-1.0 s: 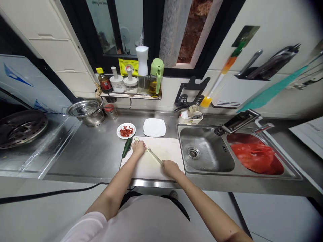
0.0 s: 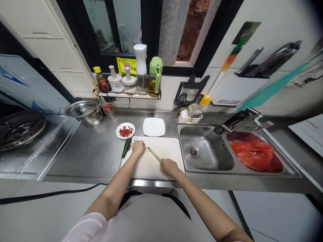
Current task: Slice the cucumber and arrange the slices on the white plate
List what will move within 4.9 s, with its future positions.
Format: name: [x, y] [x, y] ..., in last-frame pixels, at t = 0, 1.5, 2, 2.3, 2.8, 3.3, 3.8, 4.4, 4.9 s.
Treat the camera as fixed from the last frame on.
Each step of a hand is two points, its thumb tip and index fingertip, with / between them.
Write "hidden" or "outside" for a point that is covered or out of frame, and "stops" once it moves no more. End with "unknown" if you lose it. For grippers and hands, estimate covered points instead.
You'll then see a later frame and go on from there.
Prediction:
kitchen knife with black handle: [158, 159] [160, 160] [161, 161] [160, 161] [160, 161] [160, 161] [164, 158] [166, 160] [166, 161]
round cucumber slice: [147, 149] [148, 149] [139, 152] [133, 158] [133, 160] [133, 160] [133, 160] [133, 160] hidden
round cucumber slice: [136, 139] [136, 139] [136, 139] [136, 139] [136, 139] [136, 139] [136, 139] [137, 138] [149, 148]
left hand: [146, 147]/[145, 146] [146, 149]/[147, 147] [137, 152]/[136, 152] [132, 157]/[131, 157] [130, 160]/[130, 160] [132, 154]/[132, 155] [137, 138]/[136, 136] [136, 138]/[137, 137] [147, 145]/[148, 145]
right hand: [163, 163]/[162, 164] [165, 166]/[164, 167] [165, 167]/[165, 168] [165, 166]/[165, 168] [164, 166]/[164, 167] [164, 166]/[165, 168] [167, 164]/[167, 165] [169, 165]/[170, 167] [170, 166]/[170, 168]

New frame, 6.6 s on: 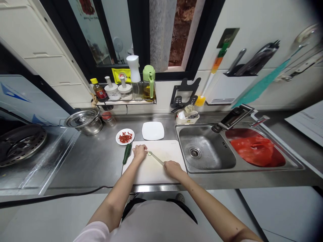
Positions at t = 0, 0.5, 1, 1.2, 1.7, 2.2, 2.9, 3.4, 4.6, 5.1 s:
round cucumber slice: [149, 153] [149, 153] [149, 153] [149, 153] [149, 153] [150, 153] [149, 153] [150, 153] hidden [139, 155]

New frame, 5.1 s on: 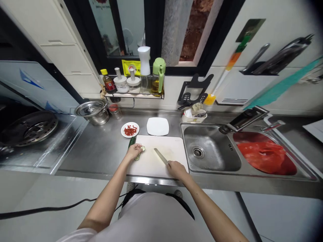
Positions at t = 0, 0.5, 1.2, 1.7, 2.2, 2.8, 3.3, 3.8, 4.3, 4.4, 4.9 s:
kitchen knife with black handle: [164, 159] [159, 158] [160, 159] [175, 151] [183, 158] [181, 153] stops
white square plate: [157, 126] [157, 126] [157, 126] [157, 126] [157, 126] [157, 126] [157, 126] [158, 126] [160, 140] [160, 145] [157, 154]
round cucumber slice: [143, 149] [135, 158] stops
left hand: [145, 149]/[143, 148] [135, 159]/[134, 157] [134, 160]/[133, 158] [134, 159]/[133, 157] [138, 154]/[138, 152] [149, 147]/[148, 145] [149, 132]/[146, 129] [148, 133]/[148, 130] [146, 148]/[146, 144] [146, 154]/[146, 150] [143, 163]/[144, 160]
right hand: [168, 165]/[168, 167] [167, 164]/[168, 166] [167, 164]/[167, 166] [174, 154]/[175, 155] [182, 155]/[182, 157] [181, 154]/[185, 155] [172, 130]/[174, 129] [168, 131]/[168, 131] [173, 146]/[173, 144] [173, 152]/[174, 149] [172, 163]/[171, 159]

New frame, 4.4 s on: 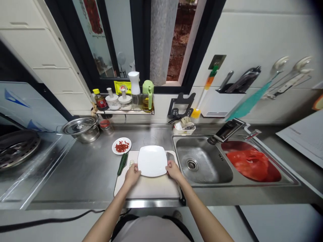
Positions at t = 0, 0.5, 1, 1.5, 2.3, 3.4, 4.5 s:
white square plate: [152, 161] [150, 171] stops
round cucumber slice: [127, 179] [127, 179] [127, 179] [127, 179] [143, 168] [146, 164] [148, 161]
left hand: [138, 171]/[138, 167] [136, 183]/[136, 179] [133, 181]/[132, 178] [125, 183]/[122, 181] [141, 167]/[141, 165] [145, 160]/[146, 168] [148, 162]/[146, 164]
right hand: [166, 167]/[166, 164] [166, 179]/[164, 175] [166, 178]/[166, 173] [165, 171]/[167, 166] [152, 166]/[151, 166] [150, 164]/[146, 163] [149, 163]/[149, 166]

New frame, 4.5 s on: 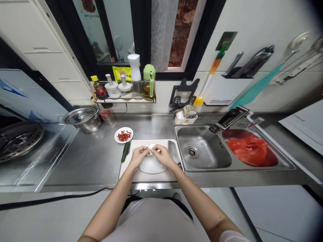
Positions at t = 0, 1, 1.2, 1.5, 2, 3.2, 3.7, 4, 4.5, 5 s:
left hand: [151, 149]/[149, 151] [153, 147]/[151, 149] [152, 147]/[151, 149] [152, 147]/[150, 149] [150, 146]/[150, 144] [150, 147]/[151, 143] [150, 147]/[151, 143] [150, 146]/[151, 143] [144, 144]/[144, 141] [128, 157]/[128, 155]
right hand: [152, 150]/[152, 152] [153, 149]/[153, 151] [153, 148]/[153, 150] [153, 147]/[153, 149] [153, 147]/[153, 148] [154, 149]/[154, 149] [153, 149]/[154, 148] [153, 149]/[154, 148] [160, 147]/[160, 148] [164, 152]/[163, 154]

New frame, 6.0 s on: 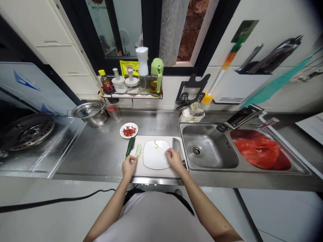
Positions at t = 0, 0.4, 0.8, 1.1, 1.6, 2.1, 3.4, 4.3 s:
round cucumber slice: [136, 157] [148, 152] [152, 148] [152, 149] [153, 146] [154, 148] [157, 143] [157, 143]
left hand: [137, 158]/[135, 159] [147, 151]/[144, 150] [148, 145]/[148, 152] [151, 145]/[153, 153] [154, 148]/[151, 150] [154, 149]/[153, 148] [155, 144]/[155, 143] [155, 144]/[155, 144]
right hand: [167, 152]/[166, 154] [155, 149]/[154, 148] [155, 147]/[154, 147] [156, 148]/[154, 147] [156, 149]/[155, 149] [155, 148]/[155, 150] [159, 142]/[157, 142] [159, 141]/[158, 143]

